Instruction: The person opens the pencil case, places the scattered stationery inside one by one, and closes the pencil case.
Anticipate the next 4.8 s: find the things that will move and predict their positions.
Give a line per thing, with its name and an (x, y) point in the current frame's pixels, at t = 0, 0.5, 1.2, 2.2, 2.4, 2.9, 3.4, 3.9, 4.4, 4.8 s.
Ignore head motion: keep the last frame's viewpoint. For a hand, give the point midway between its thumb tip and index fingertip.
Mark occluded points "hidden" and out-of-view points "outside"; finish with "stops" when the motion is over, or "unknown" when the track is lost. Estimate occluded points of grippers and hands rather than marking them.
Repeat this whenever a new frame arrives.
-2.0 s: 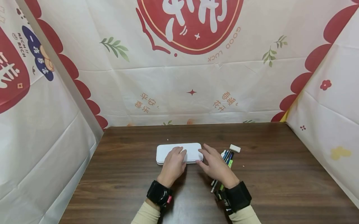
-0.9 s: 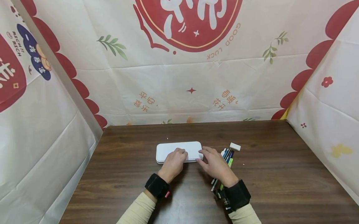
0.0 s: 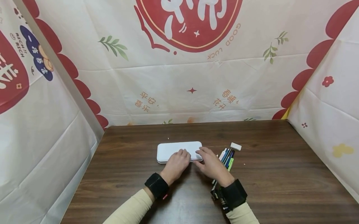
left hand: (191, 157) (191, 157) (193, 156) (194, 154) (194, 153) (195, 151) (195, 151) (195, 153) (196, 152) (192, 152)
right hand: (200, 157) (197, 158) (198, 158) (198, 156) (198, 155) (199, 152) (200, 148) (200, 149) (201, 152) (202, 151)

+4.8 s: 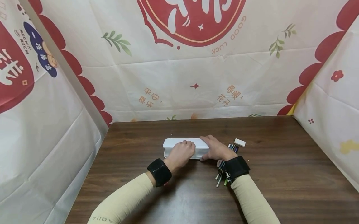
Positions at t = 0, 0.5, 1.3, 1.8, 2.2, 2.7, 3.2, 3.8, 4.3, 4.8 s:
white pencil case: (186, 148) (186, 148) (187, 148) (186, 148) (186, 147) (186, 144) (186, 142) stops
left hand: (195, 148) (193, 146) (192, 139) (193, 138) (191, 137) (190, 131) (191, 127) (192, 128) (192, 129) (191, 133)
right hand: (206, 148) (210, 147) (211, 156) (207, 161) (207, 162) (207, 161) (208, 161) (208, 160) stops

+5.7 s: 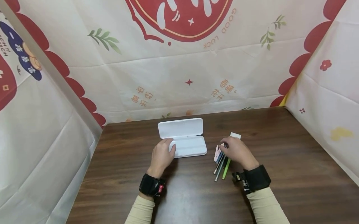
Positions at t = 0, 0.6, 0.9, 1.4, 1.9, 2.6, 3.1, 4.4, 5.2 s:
lime green pen: (227, 166) (227, 166) (227, 166) (228, 165) (232, 165) (239, 161) (240, 157) (221, 151) (218, 149)
left hand: (180, 142) (180, 143) (180, 143) (179, 143) (178, 143) (178, 144) (178, 143) (179, 143) (188, 138)
right hand: (225, 145) (236, 151) (238, 154) (238, 158) (241, 158) (245, 157) (244, 156) (225, 145) (222, 143)

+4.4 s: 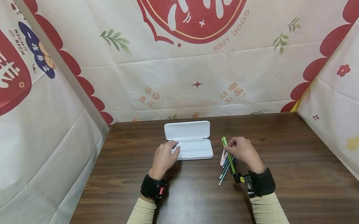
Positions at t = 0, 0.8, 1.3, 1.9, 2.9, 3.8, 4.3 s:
lime green pen: (229, 156) (225, 154) (218, 151) (212, 147) (207, 145) (206, 143) (202, 142)
left hand: (185, 145) (195, 141) (201, 142) (206, 146) (209, 149) (208, 149) (205, 146)
right hand: (233, 149) (229, 147) (225, 145) (220, 143) (214, 144) stops

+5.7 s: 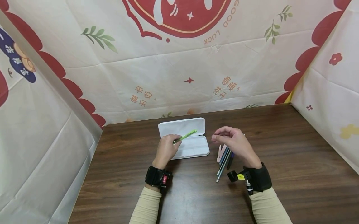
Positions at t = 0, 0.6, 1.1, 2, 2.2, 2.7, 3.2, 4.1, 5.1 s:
lime green pen: (185, 136) (184, 139) (184, 140) (183, 141) (183, 141) (183, 142) (182, 141) (184, 145) (184, 145)
left hand: (187, 140) (185, 142) stops
right hand: (220, 136) (224, 134) (225, 135) (225, 135) (225, 134) (225, 134) (225, 133) (225, 133) (232, 133)

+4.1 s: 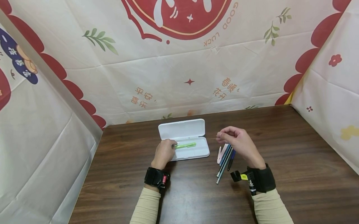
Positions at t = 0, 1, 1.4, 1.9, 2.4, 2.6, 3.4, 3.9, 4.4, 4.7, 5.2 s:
right hand: (225, 134) (231, 134) (237, 135) (240, 140) (241, 145) (241, 146) (241, 150) (240, 150) (239, 151) (239, 151) (238, 147)

